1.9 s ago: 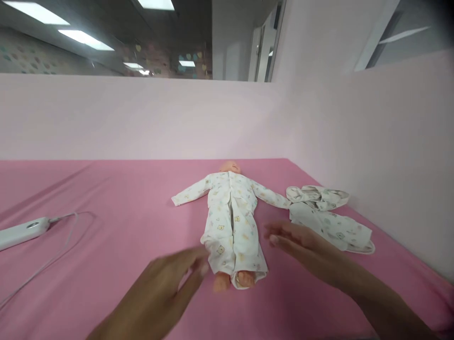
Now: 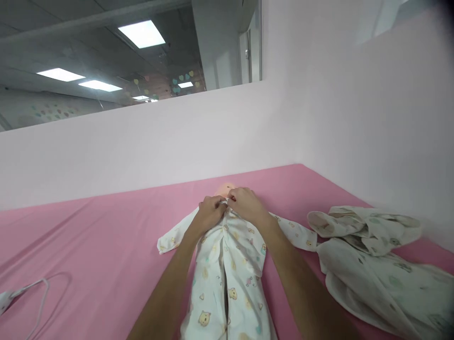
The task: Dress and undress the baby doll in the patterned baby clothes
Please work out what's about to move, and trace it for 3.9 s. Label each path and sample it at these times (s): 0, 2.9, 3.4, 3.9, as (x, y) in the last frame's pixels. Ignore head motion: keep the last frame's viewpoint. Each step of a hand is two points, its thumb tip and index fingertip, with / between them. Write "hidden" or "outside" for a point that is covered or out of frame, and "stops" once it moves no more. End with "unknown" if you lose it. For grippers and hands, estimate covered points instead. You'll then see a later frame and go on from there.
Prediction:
yellow-patterned baby shirt: (227, 221) (220, 225) (217, 227) (217, 230)
left hand: (224, 205)/(227, 213) (215, 212)/(207, 220) (207, 216)/(205, 221) (214, 224)/(216, 216)
right hand: (234, 200)/(230, 207) (231, 212)/(234, 216) unknown

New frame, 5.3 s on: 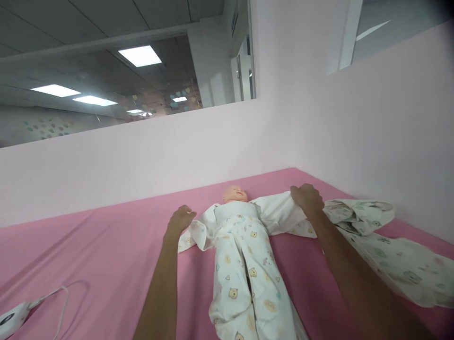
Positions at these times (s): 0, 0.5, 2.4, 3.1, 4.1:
baby doll: (238, 222) (238, 222) (226, 225) (239, 225) (231, 219)
yellow-patterned baby shirt: (266, 213) (231, 222) (206, 246) (264, 218) (281, 226)
left hand: (195, 213)/(191, 213) (206, 214)/(206, 218) (188, 229)/(189, 234) (239, 202)/(244, 205) (277, 220)/(278, 217)
right hand: (295, 190)/(296, 194) (221, 219)/(220, 210) (195, 228)/(190, 219) (304, 217)/(306, 221) (282, 219)/(286, 217)

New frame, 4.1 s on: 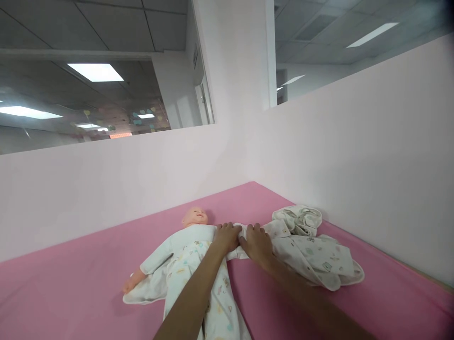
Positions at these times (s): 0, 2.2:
yellow-patterned baby shirt: (241, 244) (155, 284)
yellow-patterned baby pants: (206, 297) (214, 319)
left hand: (239, 237)/(240, 234) (177, 255)/(187, 255)
right hand: (243, 235)/(247, 233) (212, 240)/(204, 250)

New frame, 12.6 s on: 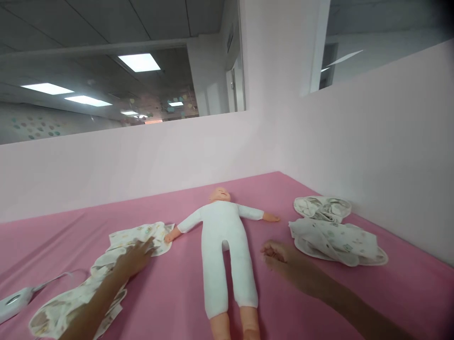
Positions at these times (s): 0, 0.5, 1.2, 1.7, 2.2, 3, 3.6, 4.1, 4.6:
yellow-patterned baby shirt: (135, 244) (126, 246) (100, 254) stops
green-patterned baby shirt: (337, 242) (342, 238) (331, 229) (249, 224) (246, 245) (243, 230) (229, 227) (215, 249) hidden
right hand: (266, 256)/(269, 262) (298, 244)/(296, 239) (315, 184)/(310, 191) (217, 166)/(216, 166) (249, 162)/(252, 185) (288, 145)/(274, 149) (299, 159)/(282, 164) (285, 194)/(275, 189) (246, 264)/(231, 229)

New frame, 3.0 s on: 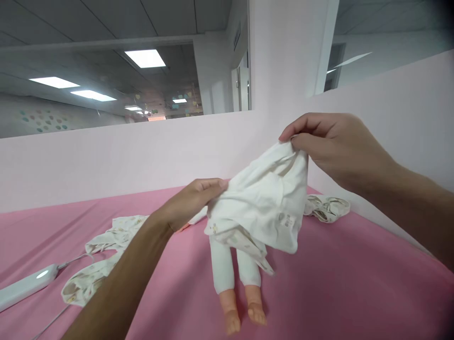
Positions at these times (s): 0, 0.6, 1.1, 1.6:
green-patterned baby shirt: (259, 203) (246, 203) (234, 221) (205, 261)
left hand: (231, 187)/(237, 201) (207, 184)/(204, 186) (190, 193)/(188, 194) (204, 214)/(200, 216)
right hand: (294, 142)/(281, 145) (302, 154)/(287, 159) (288, 186)/(279, 182) (253, 242)/(239, 216)

